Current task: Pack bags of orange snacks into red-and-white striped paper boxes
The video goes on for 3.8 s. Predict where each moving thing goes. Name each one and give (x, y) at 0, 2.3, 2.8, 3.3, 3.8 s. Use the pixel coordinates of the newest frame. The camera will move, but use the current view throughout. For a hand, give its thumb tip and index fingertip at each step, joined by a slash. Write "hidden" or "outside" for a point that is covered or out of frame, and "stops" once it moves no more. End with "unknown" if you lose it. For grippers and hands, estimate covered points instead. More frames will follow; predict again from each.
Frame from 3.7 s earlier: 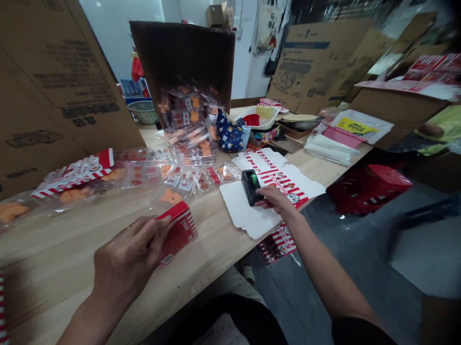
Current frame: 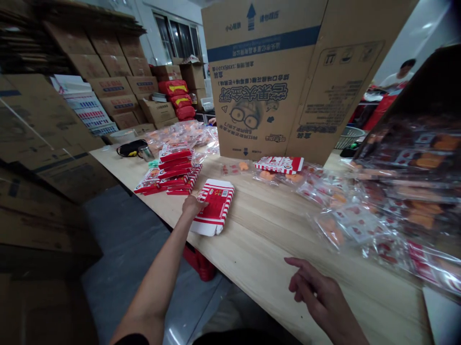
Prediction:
red-and-white striped paper box: (214, 205) (330, 244) (328, 263) (324, 299) (333, 314)
left hand: (206, 199)/(198, 200) (299, 238)/(300, 245) (299, 219)/(291, 200) (302, 235)/(297, 222) (316, 258)/(310, 250)
right hand: (297, 274)/(286, 262) (373, 218)/(352, 219) (357, 230)/(349, 226) (344, 254)/(339, 232) (347, 275)/(343, 274)

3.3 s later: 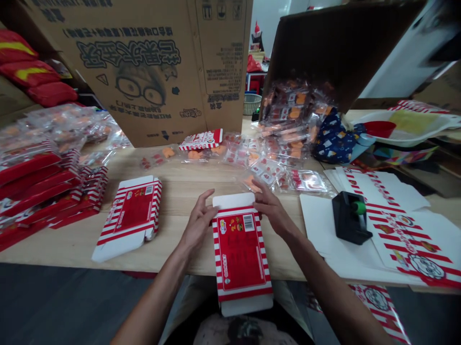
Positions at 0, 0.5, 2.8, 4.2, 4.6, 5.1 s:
red-and-white striped paper box: (240, 253) (243, 263) (264, 217) (216, 205) (211, 215) (202, 230)
clear bag of orange snacks: (262, 174) (262, 174) (262, 174) (262, 174) (262, 174) (254, 180)
left hand: (221, 207)/(219, 196) (232, 222)/(230, 216) (250, 221)/(257, 219) (194, 194)/(183, 192) (231, 199)/(226, 194) (216, 191)/(216, 193)
right hand: (252, 206)/(248, 190) (255, 221)/(254, 221) unknown

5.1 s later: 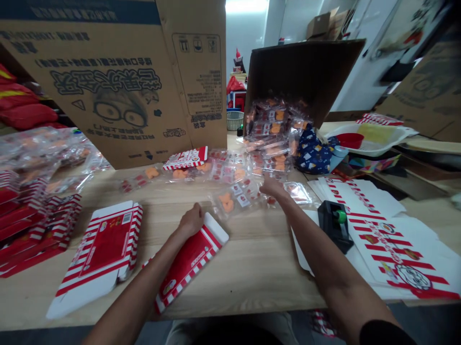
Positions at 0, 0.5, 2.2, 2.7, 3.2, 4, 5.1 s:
red-and-white striped paper box: (187, 261) (181, 257) (219, 313) (217, 312) (227, 318) (214, 315) (197, 254)
clear bag of orange snacks: (241, 196) (235, 206) (243, 225) (233, 233) (245, 238) (209, 262) (193, 234)
left hand: (202, 214)/(202, 215) (177, 217)/(174, 221) (202, 257)/(203, 261) (203, 256)/(200, 260) (220, 282)/(214, 244) (203, 274)/(204, 251) (173, 235)/(183, 242)
right hand: (260, 189)/(260, 178) (256, 218)/(236, 197) (203, 160)/(211, 177) (212, 201)/(216, 208) (214, 211)/(206, 223) (227, 247)/(218, 251) (225, 243)/(208, 231)

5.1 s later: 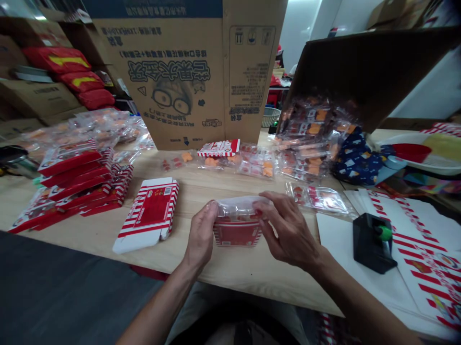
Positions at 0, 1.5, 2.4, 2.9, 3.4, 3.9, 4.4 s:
red-and-white striped paper box: (237, 224) (245, 215) (246, 220) (264, 224) (301, 233) (299, 232) (289, 231)
left hand: (217, 205)/(223, 213) (240, 206)/(230, 200) (235, 212)/(234, 211) (262, 220)/(274, 213) (294, 228)/(302, 224) (285, 226)/(299, 226) (281, 227)/(286, 216)
right hand: (263, 221)/(251, 207) (268, 208)/(263, 205) (271, 219)/(263, 218) (284, 218)/(275, 220) (386, 243)/(385, 246) (380, 259)/(390, 271) (303, 238)/(301, 207)

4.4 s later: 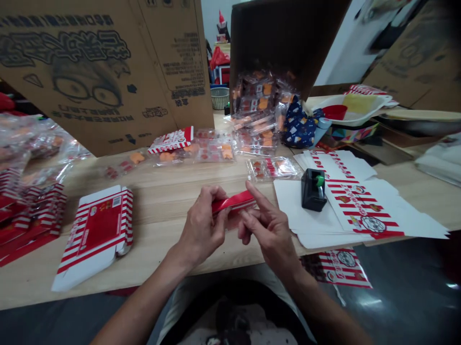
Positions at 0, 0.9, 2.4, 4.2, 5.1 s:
red-and-white striped paper box: (233, 210) (241, 208) (210, 208) outside outside
left hand: (227, 209)/(227, 197) (229, 215)/(238, 211) (201, 247)/(208, 240) (61, 225)/(42, 235) (86, 241)/(77, 249)
right hand: (241, 213)/(243, 184) (235, 206)/(241, 183) (228, 248)/(211, 238) (210, 228)/(207, 225) (193, 241)/(184, 248)

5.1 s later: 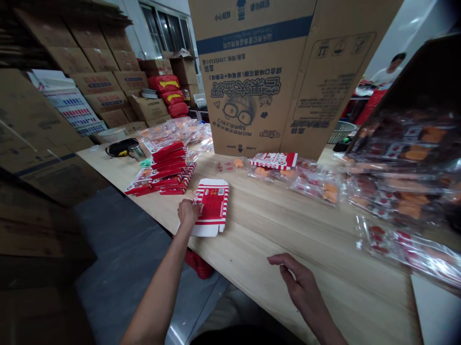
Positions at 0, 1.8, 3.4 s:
red-and-white striped paper box: (210, 205) (324, 230) (308, 291)
left hand: (200, 203)/(194, 204) (303, 235)/(300, 234) (307, 240)/(300, 230)

